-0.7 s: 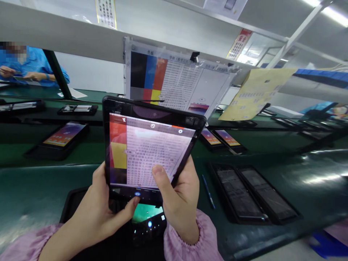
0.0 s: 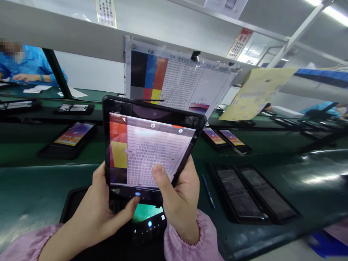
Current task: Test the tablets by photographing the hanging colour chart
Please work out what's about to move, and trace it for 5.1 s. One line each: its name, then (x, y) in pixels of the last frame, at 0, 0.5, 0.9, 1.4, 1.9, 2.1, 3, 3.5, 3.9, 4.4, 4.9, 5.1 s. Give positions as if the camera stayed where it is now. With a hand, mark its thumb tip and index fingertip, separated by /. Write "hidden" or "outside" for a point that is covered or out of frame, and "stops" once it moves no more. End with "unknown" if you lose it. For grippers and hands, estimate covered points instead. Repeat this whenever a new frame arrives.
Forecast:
black tablet: (150, 152) (150, 152) (150, 152) (151, 150) (146, 149) (118, 173) (82, 221) stops
small white block: (182, 182) (182, 182) (182, 182) (182, 182) (182, 182) (182, 182) (182, 182) (182, 182) (178, 182) (150, 160) (142, 163) (141, 163)
left hand: (133, 191)/(118, 155) (133, 190)/(118, 155) (133, 193)/(117, 153) (126, 196)/(119, 153) (104, 186)/(109, 157) (80, 191)/(83, 176) unknown
right hand: (156, 161)/(163, 142) (156, 161)/(164, 143) (157, 162)/(165, 143) (158, 160)/(167, 142) (155, 163)/(158, 145) (131, 181)/(132, 157) (151, 188)/(156, 173) (144, 171)/(144, 167) (167, 186)/(170, 167) (150, 166)/(148, 148) (142, 170)/(139, 158) (142, 170)/(139, 160)

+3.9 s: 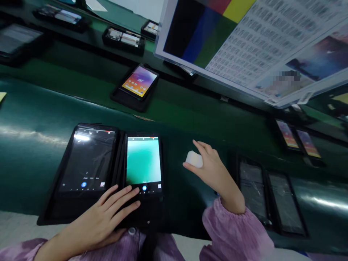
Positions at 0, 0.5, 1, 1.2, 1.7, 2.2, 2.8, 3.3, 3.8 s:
small white block: (194, 160) (174, 126) (162, 126) (161, 126) (161, 125) (137, 119) (110, 114) stops
left hand: (124, 214)/(140, 202) (133, 197)/(142, 185) (138, 202)/(145, 188) (138, 200)/(142, 189) (90, 172)/(87, 150) (66, 174)/(62, 147) (77, 177)/(66, 148) (80, 178)/(66, 148) (83, 177)/(66, 147)
right hand: (182, 160)/(191, 141) (171, 133)/(176, 109) (158, 133)/(159, 119) (158, 133)/(158, 121) (159, 133)/(159, 120) (141, 129)/(136, 112) (116, 122)/(107, 107) (117, 123)/(108, 107) (115, 122)/(107, 110)

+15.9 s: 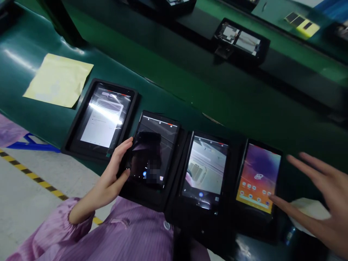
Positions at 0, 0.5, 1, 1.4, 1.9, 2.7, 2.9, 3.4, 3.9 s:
left hand: (128, 167)/(131, 142) (130, 167)/(130, 140) (130, 168)/(130, 142) (130, 168)/(129, 141) (129, 168)/(128, 142) (134, 198)/(121, 154) stops

